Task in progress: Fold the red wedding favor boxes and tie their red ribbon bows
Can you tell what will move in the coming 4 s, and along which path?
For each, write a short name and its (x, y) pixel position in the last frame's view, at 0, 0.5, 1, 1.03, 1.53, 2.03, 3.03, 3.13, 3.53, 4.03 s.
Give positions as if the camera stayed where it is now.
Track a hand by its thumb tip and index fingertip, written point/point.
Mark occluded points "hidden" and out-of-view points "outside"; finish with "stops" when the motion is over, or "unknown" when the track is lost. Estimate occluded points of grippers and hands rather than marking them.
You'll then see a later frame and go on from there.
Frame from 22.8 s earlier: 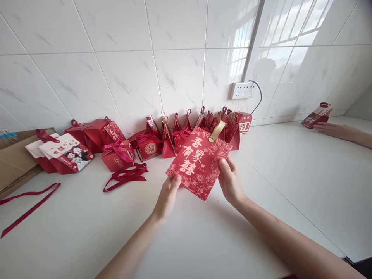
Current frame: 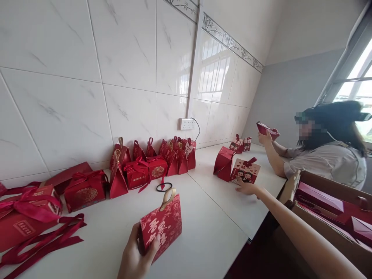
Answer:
red floral favor box with gold loop handle: (162, 228) (164, 230) (166, 228) (166, 228) (147, 244) (152, 246) (167, 259) (167, 258) (166, 259) (164, 259)
red box with gold medallion and rope handles: (85, 191) (85, 191) (85, 191) (85, 191) (77, 197) (66, 182) (166, 186) (177, 186) (178, 174) (166, 177)
left hand: (162, 236)/(151, 226) (160, 237)/(154, 227) (161, 237)/(154, 228) (159, 238)/(152, 229) (117, 258)/(123, 235) (134, 257)/(136, 236) (151, 263)/(147, 255) (151, 262)/(147, 255) (149, 257)/(150, 253) (149, 257)/(150, 252)
right hand: (235, 191)/(236, 188) (209, 179)/(205, 169) unknown

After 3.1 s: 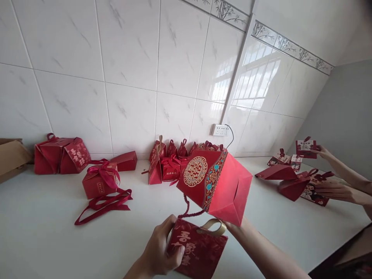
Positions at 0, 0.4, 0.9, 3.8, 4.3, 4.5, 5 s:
red floral favor box with gold loop handle: (196, 249) (196, 249) (194, 248) (198, 249) (205, 245) (204, 237) (166, 204)
red box with gold medallion and rope handles: (214, 184) (217, 174) (209, 172) (271, 168) hidden hidden hidden
left hand: (182, 245)/(179, 238) (181, 241)/(182, 237) (181, 241)/(182, 236) (183, 248)/(180, 240) (186, 256)/(180, 240) (189, 254)/(179, 238) (160, 207)/(154, 205)
right hand: (217, 183)/(212, 194) (216, 186)/(207, 183) (224, 182)/(221, 185) (267, 163)/(281, 173) unknown

